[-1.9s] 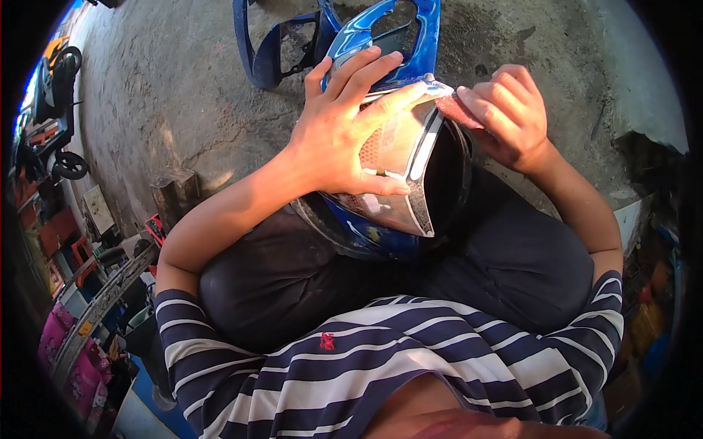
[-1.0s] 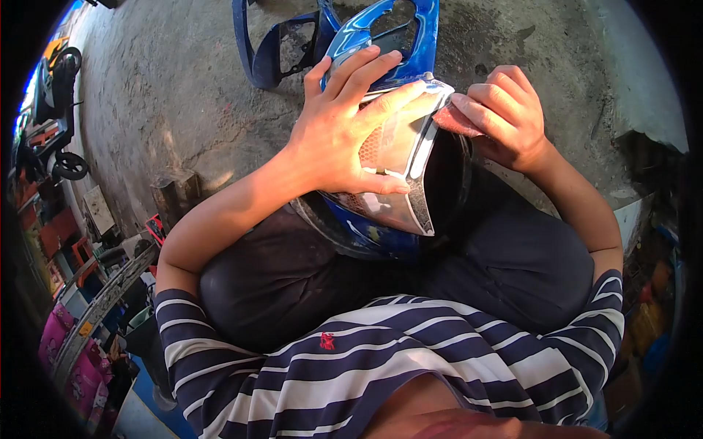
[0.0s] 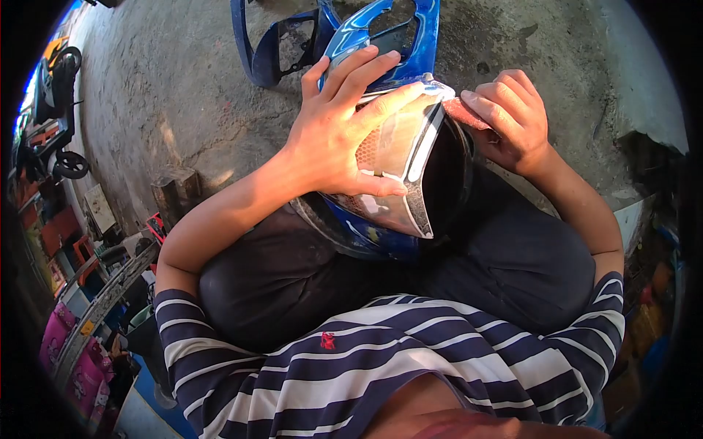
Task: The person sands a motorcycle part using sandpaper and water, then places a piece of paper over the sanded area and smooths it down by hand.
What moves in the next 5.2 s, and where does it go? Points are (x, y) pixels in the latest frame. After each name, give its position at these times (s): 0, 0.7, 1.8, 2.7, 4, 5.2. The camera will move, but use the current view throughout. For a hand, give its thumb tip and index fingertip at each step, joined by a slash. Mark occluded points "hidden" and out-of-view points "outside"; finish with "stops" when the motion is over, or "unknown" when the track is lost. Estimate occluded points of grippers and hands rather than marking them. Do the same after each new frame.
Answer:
reddish-brown sandpaper piece: (464, 113) (445, 119) (438, 138) (436, 148) (446, 123) (445, 115)
right hand: (467, 119)/(465, 96) (444, 120)/(455, 108) (442, 140)/(437, 123) (449, 139)/(441, 122) (439, 137)/(445, 117) (443, 121)/(443, 96)

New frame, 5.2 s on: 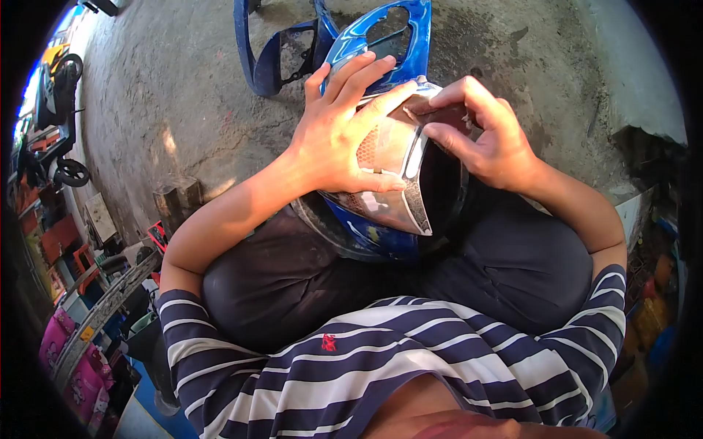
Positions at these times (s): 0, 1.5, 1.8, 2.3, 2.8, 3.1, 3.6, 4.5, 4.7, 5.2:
blue motorcycle fairing with clear lens: (388, 148) (385, 149) (381, 151) (370, 156) (366, 164) (357, 194) (367, 205) (351, 178) (357, 174) (355, 172)
reddish-brown sandpaper piece: (437, 113) (442, 103) (441, 110) (415, 137) (544, 160) (499, 257) (438, 167) (409, 147) (408, 153) (390, 179)
left hand: (396, 185)/(410, 90) (393, 183)/(404, 85) (388, 183)/(397, 87) (376, 180)/(390, 87) (344, 165)/(354, 73) (342, 194)/(312, 78) (378, 223)/(324, 175) (376, 199)/(349, 162) (378, 192)/(345, 161) (376, 191)/(347, 155)
right hand: (436, 119)/(435, 95) (423, 131)/(427, 106) (424, 135)/(426, 112) (410, 148)/(413, 128) (554, 160)/(552, 158) (477, 262)/(471, 252) (441, 171)/(434, 151) (412, 149)/(404, 149) (418, 156)/(407, 152) (402, 175)/(396, 173)

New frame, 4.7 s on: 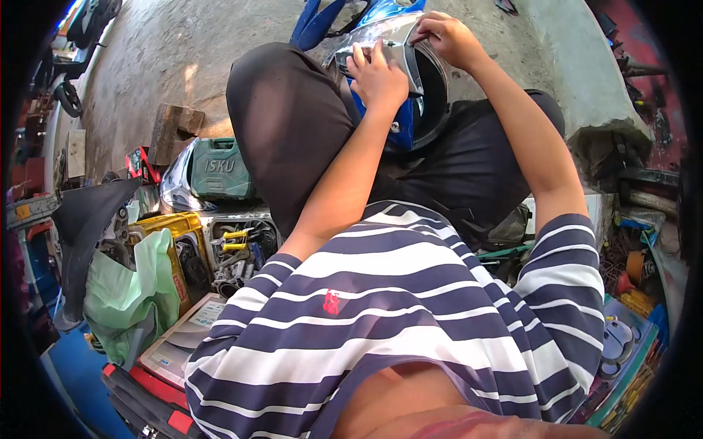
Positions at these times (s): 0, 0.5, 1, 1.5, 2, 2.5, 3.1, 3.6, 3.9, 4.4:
reddish-brown sandpaper piece: (418, 36) (407, 46) (411, 40) (423, 27) (403, 54) (418, 37) (421, 34) (425, 33) (419, 34) (411, 43)
left hand: (395, 63)/(379, 42) (394, 62)/(381, 41) (398, 64)/(383, 41) (398, 69)/(379, 42) (412, 69)/(380, 43) (406, 69)/(379, 43) stops
right hand: (423, 40)/(419, 34) (415, 43)/(411, 42) (416, 42)/(410, 43) (421, 33)/(418, 31) (415, 45)/(409, 45) (419, 43)/(413, 40) (423, 36)/(416, 34) (428, 37)/(421, 32) (423, 38)/(424, 36) (423, 45)/(422, 42)

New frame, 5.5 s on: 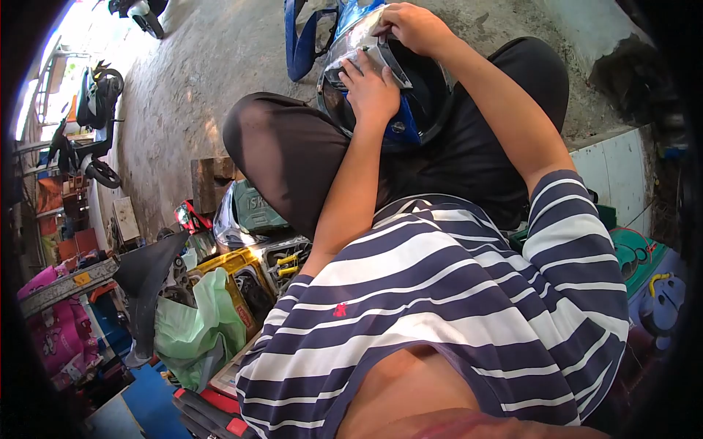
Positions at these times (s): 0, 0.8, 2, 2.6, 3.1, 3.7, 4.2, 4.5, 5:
reddish-brown sandpaper piece: (382, 30) (390, 19) (394, 14) (394, 15) (398, 13) (386, 31) (383, 30) (380, 28) (400, 11)
left hand: (388, 69)/(355, 51) (382, 68)/(355, 52) (415, 84)/(354, 55) unknown
right hand: (388, 29)/(381, 28) (379, 25)/(398, 18) (376, 25)/(394, 20) (379, 24)/(385, 24) (378, 21)/(383, 21) (375, 36)/(376, 33) (376, 30)/(377, 28) (370, 32)/(375, 31) (380, 17)/(388, 17)

